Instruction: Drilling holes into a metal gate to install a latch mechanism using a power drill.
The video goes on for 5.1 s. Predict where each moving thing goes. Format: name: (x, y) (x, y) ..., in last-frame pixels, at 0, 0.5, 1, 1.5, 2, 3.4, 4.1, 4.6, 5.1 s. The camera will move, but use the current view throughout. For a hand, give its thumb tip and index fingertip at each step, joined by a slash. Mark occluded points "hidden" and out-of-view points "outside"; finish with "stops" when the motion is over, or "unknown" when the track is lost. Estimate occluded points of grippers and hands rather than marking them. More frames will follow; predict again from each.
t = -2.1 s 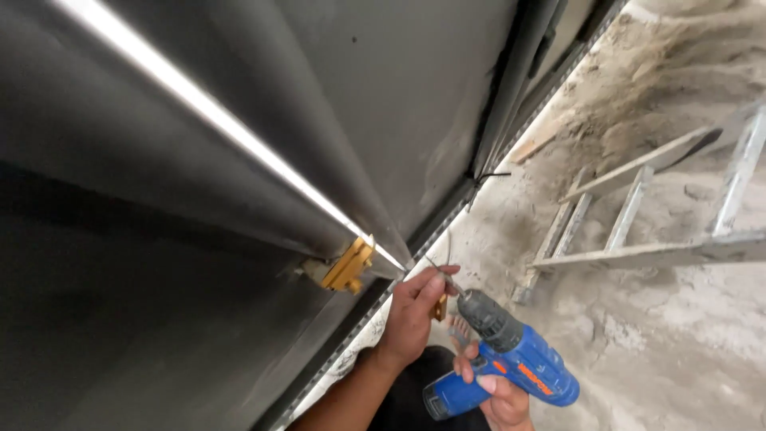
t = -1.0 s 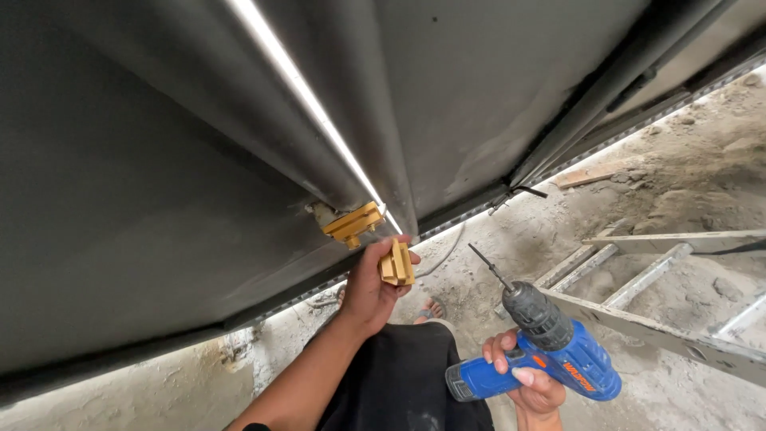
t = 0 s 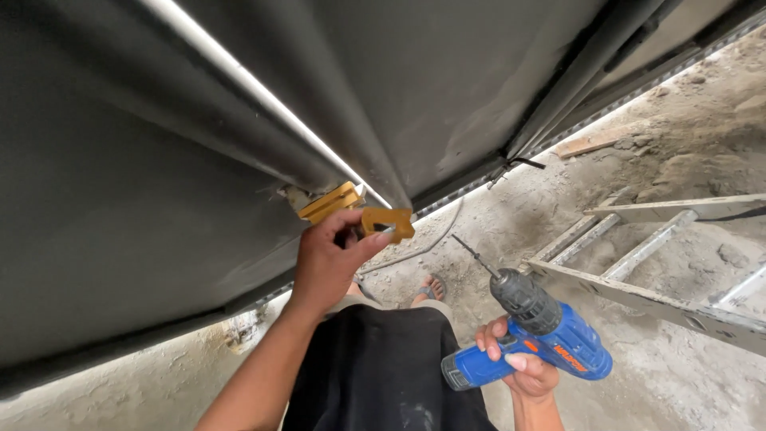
blue cordless drill: (554, 335) (546, 338) (538, 335) (532, 325) (534, 323) (547, 335) (542, 345) (548, 353) (541, 349)
small gold latch keeper: (388, 224) (382, 192) (375, 190) (359, 196) (358, 199) (380, 188) hidden hidden (369, 183)
dark metal gate panel: (144, 180) (144, 180) (144, 180) (144, 180) (144, 180) (138, 224) (118, 211) (121, 205) (139, 215)
long dark screw: (464, 245) (457, 248) (437, 251) (430, 248) (429, 247) (438, 251) (452, 251) (464, 246) (457, 247)
left hand: (385, 236)/(378, 221) (379, 204)/(376, 181) (376, 202)/(364, 175) (374, 206)/(350, 173) (365, 227)/(358, 203) (377, 177)/(357, 197) (351, 182)/(359, 193) (371, 196)/(358, 190) (369, 189)/(376, 185)
right hand: (514, 360)/(505, 324) (506, 360)/(503, 316) (499, 359)/(485, 333) (496, 352)/(480, 328) (497, 349)/(480, 326) (507, 359)/(496, 323) (506, 368)/(497, 335) stops

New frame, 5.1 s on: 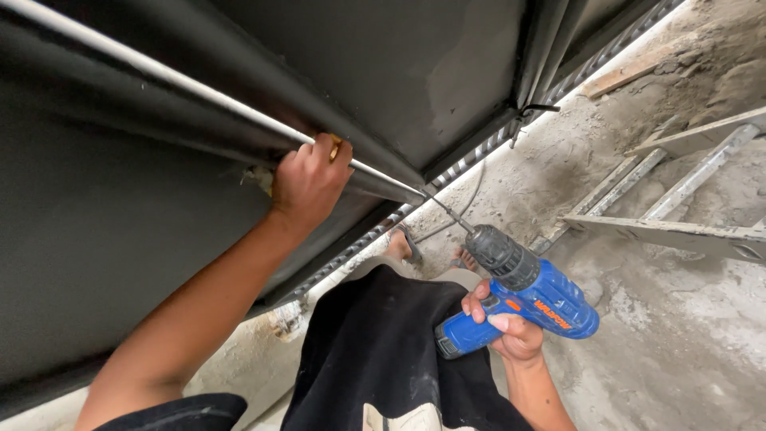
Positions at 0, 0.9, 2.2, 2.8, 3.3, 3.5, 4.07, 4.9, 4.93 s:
blue cordless drill: (536, 295) (543, 279) (539, 268) (536, 276) (504, 266) (455, 261) (427, 248) (416, 253) (415, 252)
gold sliding bolt latch: hidden (281, 186) (313, 170) stops
dark metal gate panel: (120, 210) (155, 219) (149, 199) stops
long dark screw: (436, 201) (441, 192) (444, 169) (439, 179) (401, 157) (368, 165) (349, 159) hidden hidden
left hand: (336, 156)/(340, 150) (339, 161)/(322, 147) (327, 173)/(322, 165) (329, 168)/(316, 171) (326, 165)/(315, 151) (328, 164)/(317, 148) (334, 159)/(315, 143) stops
right hand: (498, 320)/(487, 291) (506, 313)/(499, 270) (508, 300)/(499, 261) (504, 307)/(495, 257) (459, 279)/(459, 250) (425, 271)/(426, 249) (398, 253)/(409, 222) (405, 234)/(421, 241) (396, 246)/(418, 236)

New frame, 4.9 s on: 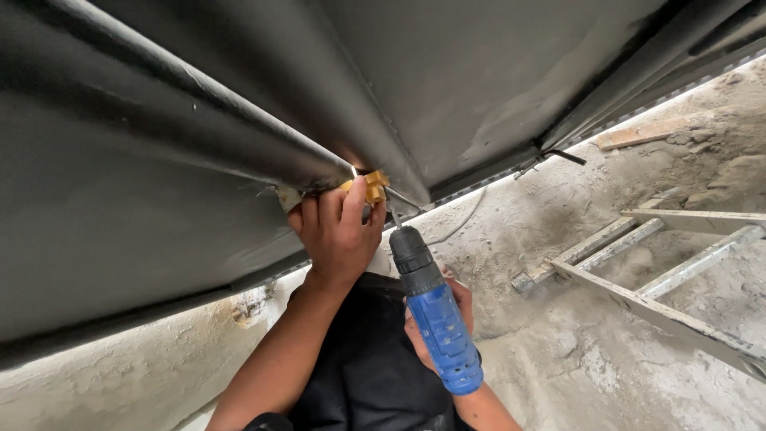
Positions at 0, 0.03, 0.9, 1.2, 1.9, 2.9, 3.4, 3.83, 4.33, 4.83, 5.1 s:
blue cordless drill: (437, 317) (436, 316) (425, 321) (438, 324) (467, 314) (446, 325) (436, 326) (426, 325) (412, 324) (420, 326) (425, 321)
left hand: (373, 193)/(363, 182) (371, 192)/(362, 181) (375, 195)/(364, 182) (378, 195)/(364, 182) (357, 250)/(339, 250) (368, 199)/(369, 216) (371, 201)/(361, 222) (372, 201)/(358, 234) (377, 199)/(368, 222) (377, 202)/(374, 220) (380, 199)/(366, 226)
right hand: (429, 293)/(443, 304) (417, 305)/(442, 299) (415, 304)/(434, 308) (461, 301)/(453, 289) (439, 315)/(479, 293) (413, 328)/(455, 298) (409, 325)/(449, 298) (395, 323)/(435, 303) (386, 319)/(422, 304) (422, 300)/(428, 315) (436, 290)/(438, 320)

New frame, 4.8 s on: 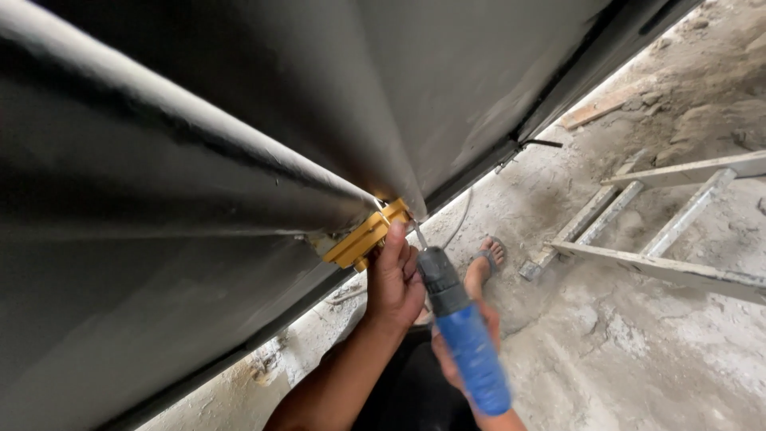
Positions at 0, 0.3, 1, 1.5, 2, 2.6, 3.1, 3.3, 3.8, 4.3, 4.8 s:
blue cordless drill: (464, 335) (468, 329) (464, 328) (467, 333) (464, 329) (464, 323) (467, 315) (468, 316) (488, 347) (444, 371) (386, 404)
left hand: (402, 225)/(402, 243) (404, 222)/(396, 251) (400, 226)/(406, 233) (399, 229)/(416, 222) (398, 227)/(416, 219) (398, 225)/(411, 232) (399, 224)/(407, 230) (397, 227)/(400, 238) (407, 284)/(421, 280) (386, 316)/(401, 336) (363, 335)/(379, 352)
right hand: (459, 309)/(470, 322) (471, 296)/(480, 325) (472, 305)/(467, 294) (470, 307)/(466, 296) (478, 303)/(463, 293) (466, 299)/(465, 292) (478, 291)/(482, 282) (484, 293)/(478, 280) (497, 338)/(494, 315) (428, 392)/(449, 342) outside/(383, 372)

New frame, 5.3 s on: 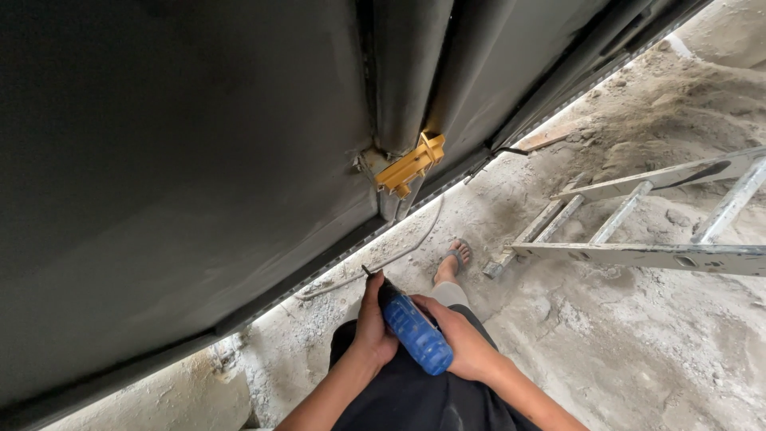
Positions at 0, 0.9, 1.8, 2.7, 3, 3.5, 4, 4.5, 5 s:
blue cordless drill: (412, 324) (541, 222) (582, 179) (582, 178) (581, 179) (591, 172) (572, 165) (560, 213) (502, 246)
gold sliding bolt latch: (402, 170) (407, 169) (405, 154) (375, 110) stops
dark metal gate panel: (191, 174) (194, 155) (204, 185) (209, 113) stops
left hand: (381, 273)/(395, 286) (421, 186)/(407, 215) (397, 178)/(419, 201) (444, 163)/(424, 145) (411, 146)/(448, 148) (419, 145)/(450, 151) (418, 146)/(455, 160) (413, 184)/(418, 187) (429, 172)/(411, 143)
right hand: (411, 345)/(405, 298) (516, 234)/(513, 225) (560, 196)/(557, 189) (559, 197)/(557, 189) (559, 198)/(557, 190) (569, 193)/(567, 187) (551, 186)/(546, 178) (536, 224)/(533, 219) (469, 255)/(471, 242)

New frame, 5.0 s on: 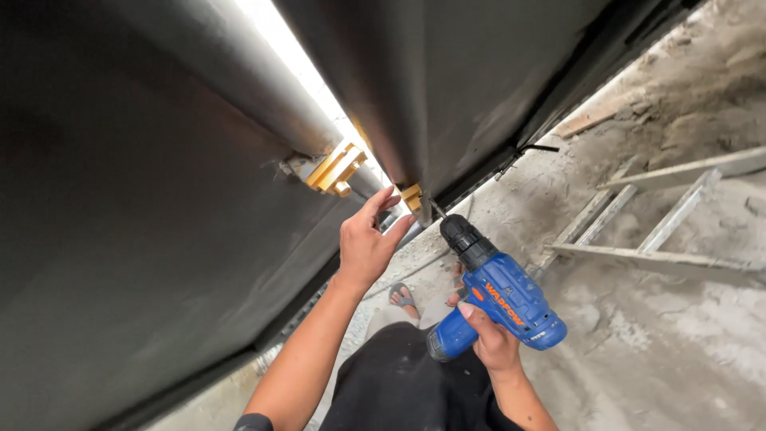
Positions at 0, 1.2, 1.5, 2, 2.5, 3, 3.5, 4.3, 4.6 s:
blue cordless drill: (500, 291) (486, 293) (486, 289) (492, 291) (492, 292) (495, 296) (516, 289) (508, 287) (503, 288)
right hand: (464, 303)/(466, 286) (449, 304)/(453, 281) (450, 305)/(443, 287) (457, 301)/(454, 278) (457, 300)/(447, 290) (467, 301)/(458, 294) (488, 296)/(515, 257) (478, 295)/(504, 262) (469, 294)/(461, 289)

